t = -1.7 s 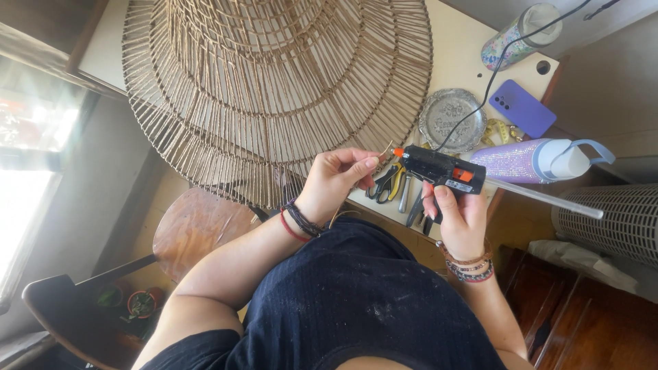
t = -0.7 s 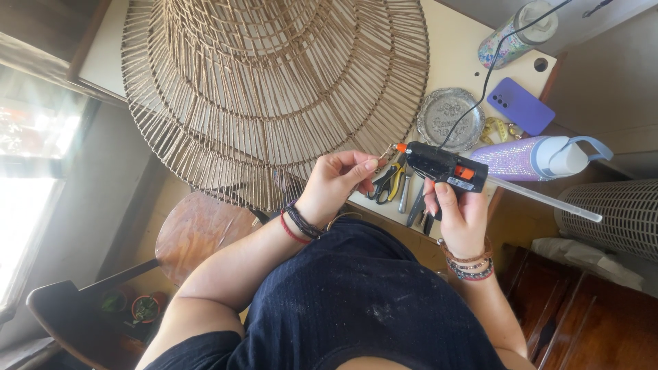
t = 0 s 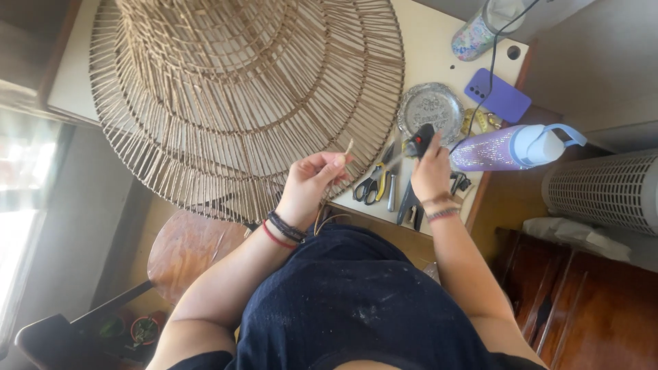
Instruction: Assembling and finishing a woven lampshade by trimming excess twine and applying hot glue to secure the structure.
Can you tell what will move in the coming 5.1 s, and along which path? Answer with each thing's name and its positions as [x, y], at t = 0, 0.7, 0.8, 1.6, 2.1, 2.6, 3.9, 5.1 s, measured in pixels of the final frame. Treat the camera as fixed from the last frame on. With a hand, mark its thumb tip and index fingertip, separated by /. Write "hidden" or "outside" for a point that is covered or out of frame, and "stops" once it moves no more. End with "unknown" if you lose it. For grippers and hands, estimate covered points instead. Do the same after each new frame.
short strand of tan twine: [329, 190] [280, 179] [269, 168] [247, 118] [239, 112] [221, 113] [223, 108] [240, 136]
yellow and black needle-nose pliers: [383, 179] hidden hidden hidden hidden hidden hidden [367, 153]
left hand: [346, 157]/[350, 161] [269, 146]/[270, 145] [259, 144]/[259, 143] [195, 90]/[222, 94] [199, 85]/[213, 87] [208, 104]/[217, 93] [209, 94]/[219, 93] [207, 99]/[214, 98]
right hand: [419, 159]/[439, 132] [313, 163]/[308, 152] [274, 169]/[274, 157] [237, 104]/[241, 112] [238, 103]/[243, 112] [211, 106]/[217, 116] [219, 106]/[221, 113] [351, 170]/[362, 167]

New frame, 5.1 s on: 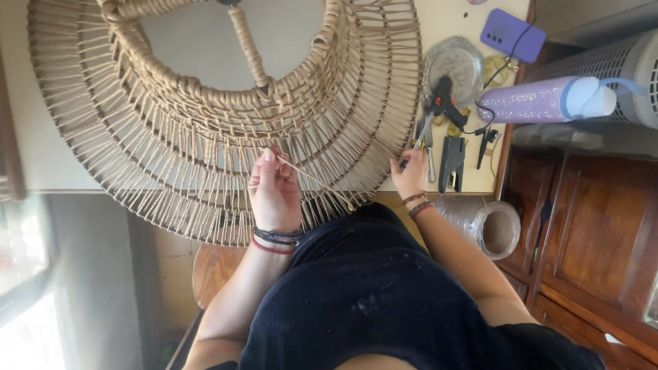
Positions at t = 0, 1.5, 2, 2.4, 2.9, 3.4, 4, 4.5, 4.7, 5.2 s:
short strand of tan twine: [319, 183] [303, 186] [288, 183] [287, 181] [281, 185] [280, 183] [271, 177] [272, 184] [270, 186] [250, 190]
yellow and black needle-nose pliers: [419, 144] [361, 140] [339, 138] [329, 139] [335, 144] [328, 147] stops
left hand: [267, 153]/[275, 148] [266, 156]/[270, 161] [266, 157]/[270, 164] [267, 158]/[270, 161] [264, 158]/[267, 165] [265, 156]/[268, 164] [267, 158]/[267, 161] [261, 156]/[265, 160] [262, 168]/[266, 175] [232, 181]/[238, 163]
right hand: [394, 159]/[406, 154] [385, 144]/[369, 128] [368, 137]/[351, 124] [351, 120]/[345, 122] [359, 145]/[339, 130] [351, 133]/[335, 132] [354, 129]/[336, 130] [347, 147]/[340, 141] stops

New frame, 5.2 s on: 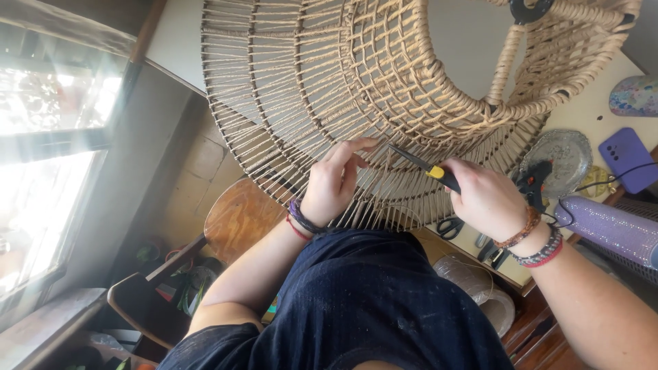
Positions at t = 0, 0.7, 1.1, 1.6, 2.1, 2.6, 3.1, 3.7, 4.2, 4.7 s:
short strand of tan twine: [365, 175] [377, 184] [374, 183] [381, 186] [379, 186] [378, 186] [379, 190] [381, 193] [377, 192] [374, 193]
yellow and black needle-nose pliers: [437, 173] [437, 174] [438, 173] [439, 171] [437, 172] [433, 168] [429, 169] [426, 172] [427, 174] [425, 178]
left hand: [353, 158]/[372, 147] [393, 157]/[390, 157] [374, 142]/[389, 157] [391, 150]/[399, 167] [385, 162]/[395, 170] [383, 156]/[389, 167] [383, 159]/[389, 159] [381, 160]/[392, 171] [383, 162]/[397, 174] [390, 166]/[397, 177]
right hand: [455, 186]/[446, 174] [461, 194]/[454, 175] [459, 191]/[452, 175] [459, 186]/[453, 175] [455, 187]/[447, 178] [450, 182]/[438, 170] [443, 186]/[435, 186] [449, 185]/[439, 167] [446, 188]/[436, 172] [447, 191]/[436, 172]

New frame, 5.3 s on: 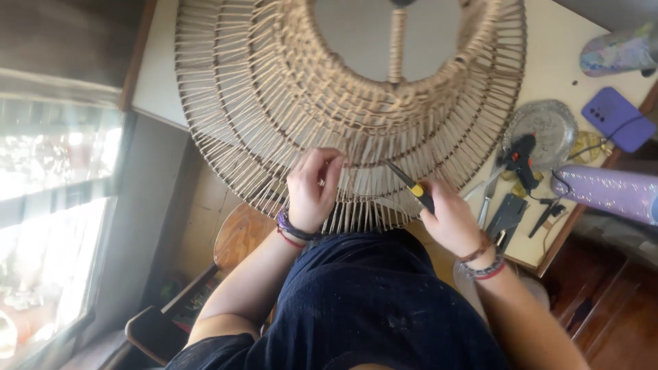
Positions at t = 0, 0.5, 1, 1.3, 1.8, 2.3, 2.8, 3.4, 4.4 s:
short strand of tan twine: [347, 187] [347, 187] [347, 187] [347, 187] [347, 187] [347, 187] [360, 180] [374, 183] [392, 194]
yellow and black needle-nose pliers: [417, 190] [454, 223] [476, 229] [473, 207] stops
dark gray stapler: [507, 216] [507, 216] [508, 218] [500, 216] [543, 244] [443, 205] [407, 173] [388, 165] [397, 168]
left hand: [338, 157]/[341, 156] [488, 223]/[474, 215] [494, 211]/[488, 207] [490, 205]/[487, 200] [493, 207]/[489, 203] [347, 178]/[353, 178] [328, 151]/[339, 155] [324, 157]/[329, 161] [316, 155]/[322, 150]
right hand: [422, 208]/[419, 186] [449, 234]/[459, 225] [494, 237]/[528, 230] [486, 240]/[523, 225] [535, 273]/[525, 254] [438, 230]/[435, 218] [394, 191]/[399, 179] [383, 179]/[381, 163] [388, 178]/[386, 156]

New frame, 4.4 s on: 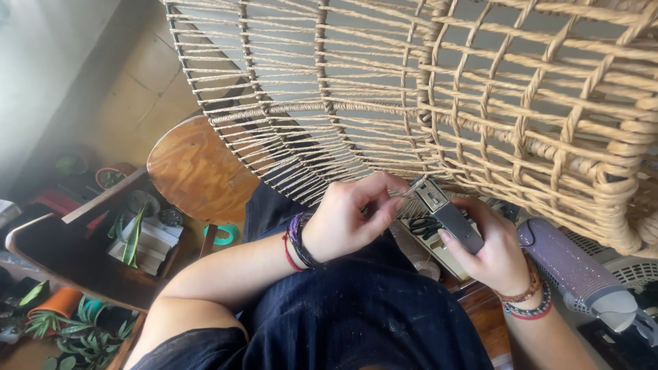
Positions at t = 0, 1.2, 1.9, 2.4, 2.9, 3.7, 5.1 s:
short strand of tan twine: [397, 198] [400, 202] [392, 210] [421, 197] [416, 206] stops
dark gray stapler: [448, 214] [443, 223] [451, 240] [455, 239] [453, 237] [459, 252] [478, 251]
left hand: [398, 200]/[406, 193] [403, 200]/[408, 201] [414, 187]/[424, 190] [434, 196]/[435, 194] [432, 198]/[431, 204] [428, 215]/[431, 204] [414, 192]/[417, 189]
right hand: [441, 230]/[448, 201] [437, 244]/[447, 214] [436, 254]/[446, 234] [426, 251]/[430, 237] [424, 248]/[424, 237] [418, 258]/[407, 242] [423, 269]/[410, 236]

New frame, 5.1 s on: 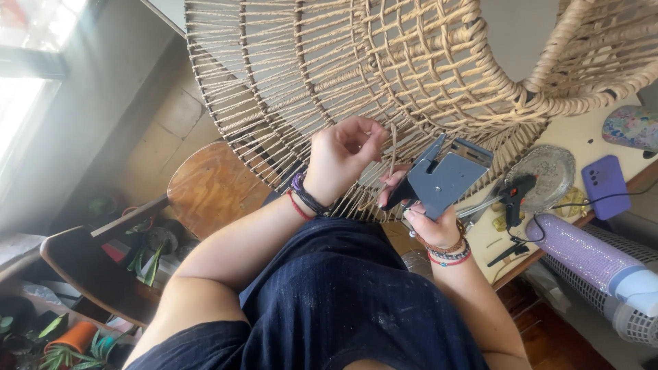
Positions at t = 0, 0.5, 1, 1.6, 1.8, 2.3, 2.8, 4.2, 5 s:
short strand of tan twine: [393, 154] [392, 159] [380, 164] [374, 148] [373, 141] [370, 140] [371, 141] [372, 138] [375, 149]
dark gray stapler: [444, 178] [446, 177] [426, 183] [430, 171] [428, 170] [429, 170] [429, 169] [423, 173] [428, 186]
left hand: [382, 135]/[385, 134] [386, 143]/[383, 140] [396, 136]/[406, 140] [371, 136]/[374, 139] [370, 134]/[370, 137] [368, 145]/[365, 133] [368, 145]/[374, 130] [370, 148]/[378, 126] [376, 153]/[384, 139]
right hand: [403, 212]/[388, 185] [401, 214]/[387, 187] [391, 212]/[386, 176] [427, 186]/[428, 159] [423, 187]/[427, 162] [425, 185]/[430, 162] [424, 184]/[430, 161] [418, 185]/[429, 166] [420, 206]/[424, 185]

